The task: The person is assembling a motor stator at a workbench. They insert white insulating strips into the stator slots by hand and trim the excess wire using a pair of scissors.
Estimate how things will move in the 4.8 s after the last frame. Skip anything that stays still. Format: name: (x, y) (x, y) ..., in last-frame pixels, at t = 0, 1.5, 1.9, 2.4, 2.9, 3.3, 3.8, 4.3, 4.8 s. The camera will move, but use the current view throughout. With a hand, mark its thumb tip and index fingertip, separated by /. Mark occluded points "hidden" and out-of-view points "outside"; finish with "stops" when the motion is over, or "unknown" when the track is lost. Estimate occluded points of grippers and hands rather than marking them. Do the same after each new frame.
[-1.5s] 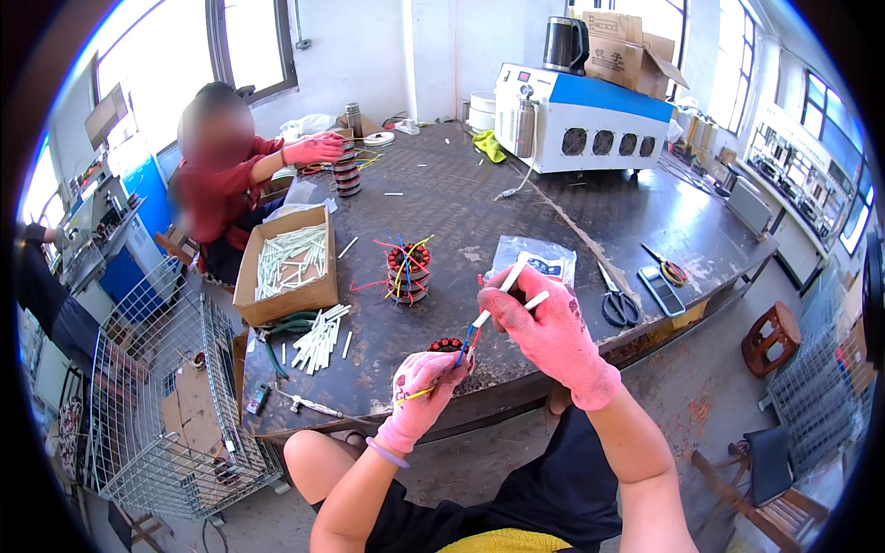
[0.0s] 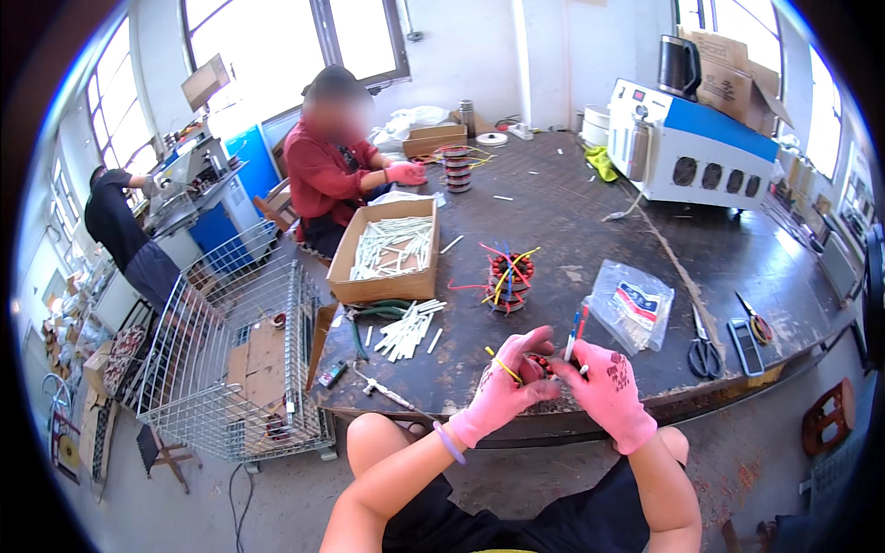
motor stator with red coils and colored leads: (538, 368) (542, 384) (533, 356) (532, 357) (535, 361) (528, 372) (521, 382) (517, 380) (531, 382)
white insulating sleeve: (570, 347) hidden hidden hidden hidden hidden (540, 381) (517, 385) (544, 378)
white insulating sleeve: (584, 369) (605, 375) (570, 323) (562, 326) (547, 355) (528, 368) (510, 379) (525, 376) (521, 369)
left hand: (557, 383)/(554, 339) (548, 370)/(543, 363) (551, 381)/(550, 378) (551, 383)/(550, 376) (544, 396)/(551, 318) (542, 355)/(558, 359) (520, 400)/(523, 389) (513, 372)/(518, 362) (533, 383)/(531, 371)
right hand: (556, 367)/(569, 365) (598, 376)/(588, 366) (558, 329)/(549, 322) (545, 335)/(541, 328) (536, 369)/(543, 364) (529, 401)/(538, 393) (537, 416)/(547, 371) (528, 418)/(536, 375) (543, 406)/(544, 373)

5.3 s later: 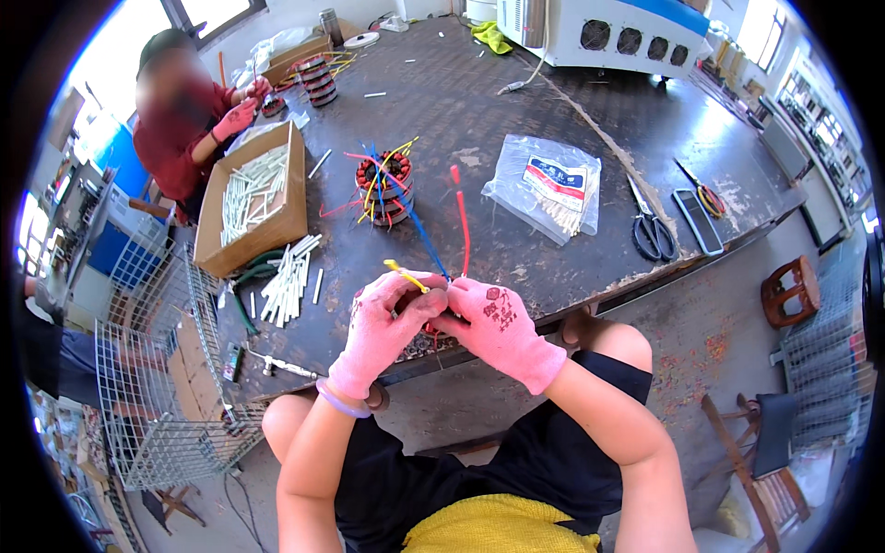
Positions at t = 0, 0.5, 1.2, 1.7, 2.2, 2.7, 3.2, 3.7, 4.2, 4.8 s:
motor stator with red coils and colored leads: (434, 329) (442, 331) (442, 327) (457, 318) (439, 304) (439, 304) (441, 304) (441, 304) (441, 304) (434, 300)
white insulating sleeve: hidden hidden (473, 273) (473, 273) (467, 287) (467, 287) (466, 285) (467, 286) (468, 288) (458, 290)
white insulating sleeve: hidden hidden (451, 298) (448, 304) (445, 310) (445, 310) (443, 310) (445, 311) (447, 310) (436, 309)
short white insulating sleeve: hidden hidden hidden hidden hidden (421, 393) (452, 378) (451, 375) (440, 337) (435, 322)
left hand: (428, 300)/(434, 277) (429, 286)/(446, 271) (429, 280)/(443, 268) (449, 289)/(457, 280) (330, 268)/(318, 257) (411, 388)/(416, 371) (420, 344)/(433, 319) (413, 337)/(431, 317) (430, 341)/(433, 313) (436, 333)/(431, 319)
right hand: (435, 321)/(438, 301) (441, 318)/(450, 309) (449, 310)/(467, 303) (454, 325)/(463, 313) (464, 375)/(464, 352) (437, 408)/(426, 405) (458, 390)/(447, 398) (455, 388)/(444, 397) (445, 341)/(434, 359) (449, 329)/(449, 290)

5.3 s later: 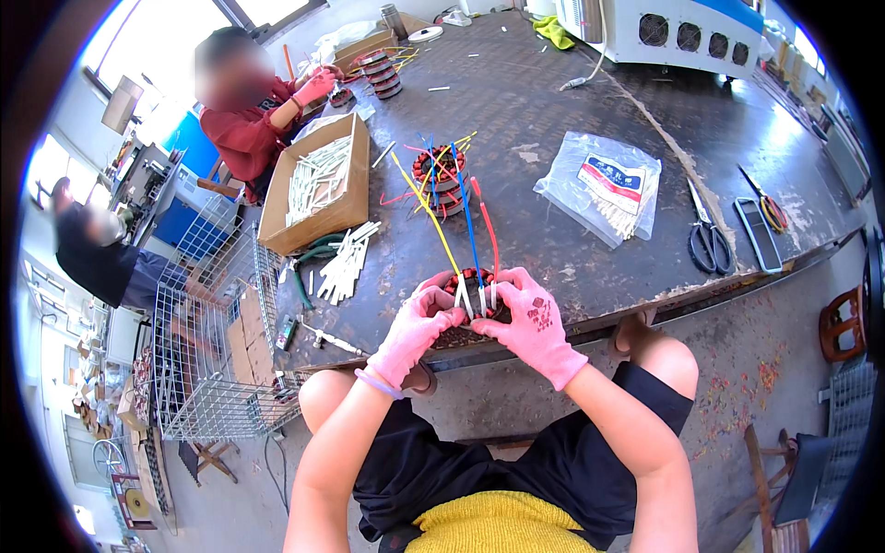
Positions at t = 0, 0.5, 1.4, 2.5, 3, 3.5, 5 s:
motor stator with red coils and colored leads: (474, 296) (468, 296) (481, 295) (506, 295) (489, 309) (489, 309) (480, 304)
white insulating sleeve: (494, 294) (489, 299) (500, 297) hidden (528, 337) (527, 327) (519, 323)
white insulating sleeve: (463, 296) (471, 301) (473, 303) hidden (492, 319) (490, 316) (481, 315)
left hand: (456, 316)/(456, 314) (456, 321)/(460, 310) (466, 308)/(471, 295) (503, 332)/(486, 269) (501, 341)/(476, 271) (501, 341)/(475, 268) (477, 341)/(469, 315)
right hand: (480, 326)/(490, 295) (475, 321)/(475, 303) (493, 319)/(482, 296) (492, 304)/(495, 299) (483, 319)/(487, 312) (479, 314)/(481, 308) (492, 317)/(492, 311)

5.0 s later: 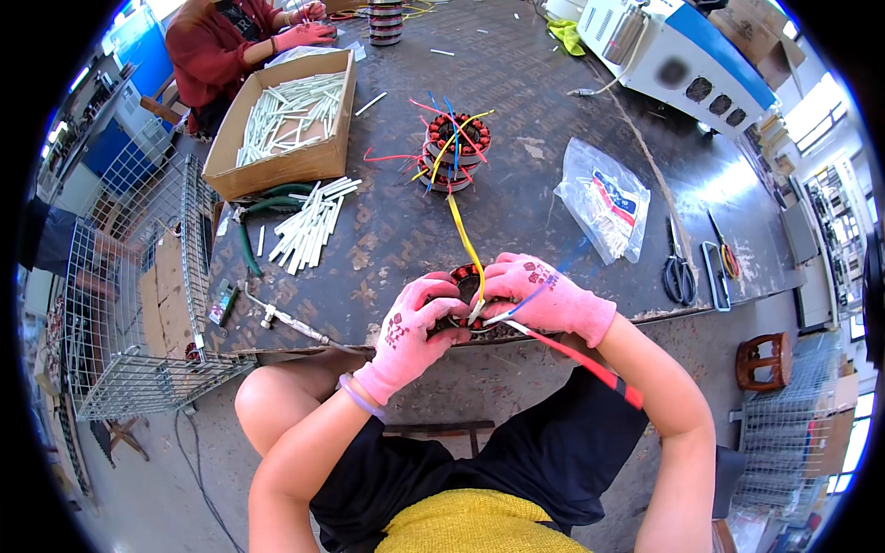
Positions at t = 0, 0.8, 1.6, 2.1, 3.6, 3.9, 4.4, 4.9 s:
white cable tie: hidden hidden hidden hidden hidden hidden (609, 234) (607, 256)
left hand: (462, 337)/(464, 310) (454, 336)/(462, 313) (453, 322)/(471, 308) (435, 319)/(448, 308) (452, 325)/(463, 312) stops
right hand: (488, 316)/(486, 308) (504, 325)/(496, 306) (484, 320)/(485, 300) (477, 332)/(480, 320) (608, 247)/(590, 215) (611, 254)/(593, 227) (610, 253)/(600, 237) (617, 290)/(604, 267)

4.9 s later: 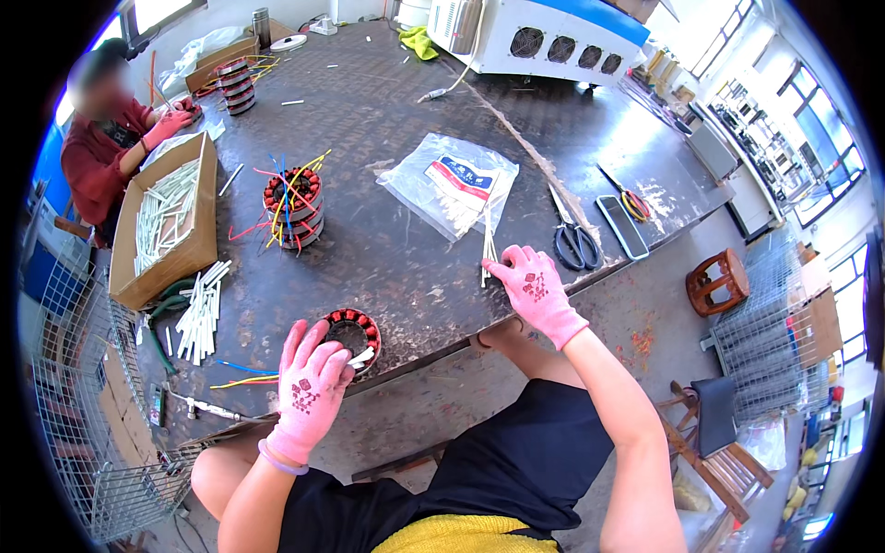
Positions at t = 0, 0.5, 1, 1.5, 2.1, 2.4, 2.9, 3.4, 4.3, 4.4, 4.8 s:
white cable tie: (487, 250) (486, 260) (479, 276) (469, 288) (476, 286) (446, 317) (422, 358) (383, 417) (370, 374) stops
right hand: (508, 280)/(487, 263) (490, 311)/(485, 281) (482, 342)/(478, 305) (480, 342)/(477, 324) (491, 311)/(490, 301) (470, 337)/(463, 324) (454, 373)/(434, 354) (413, 472)/(395, 457) (373, 389)/(364, 384) (373, 384)/(365, 388) (369, 383)/(364, 392)

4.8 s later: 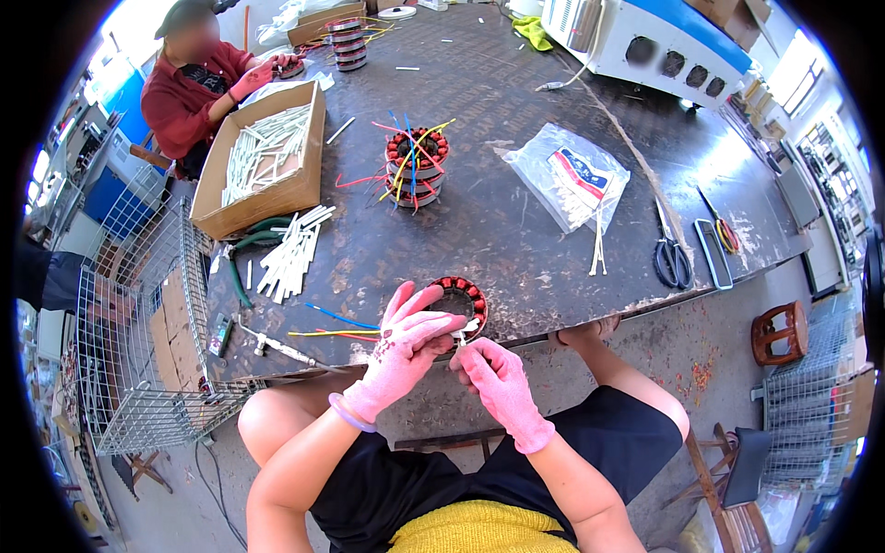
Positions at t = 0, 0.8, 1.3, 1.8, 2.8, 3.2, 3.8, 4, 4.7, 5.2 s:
white cable tie: (462, 341) (464, 338) (478, 360) (489, 367) (458, 306) (452, 310) (458, 308) (476, 300) (501, 300) (502, 299)
white cable tie: (602, 246) (602, 246) (602, 246) (602, 246) (601, 244) (592, 263) (600, 283) (612, 293) (491, 386) (480, 359)
right hand: (463, 354)/(454, 362) (466, 344)/(473, 329) (492, 327)/(488, 303) (470, 356)/(468, 353) (611, 285)/(606, 272) (589, 330)/(595, 294) (597, 328)/(593, 312) (599, 336)/(602, 325) (499, 440)/(502, 432) (479, 409)/(481, 393)

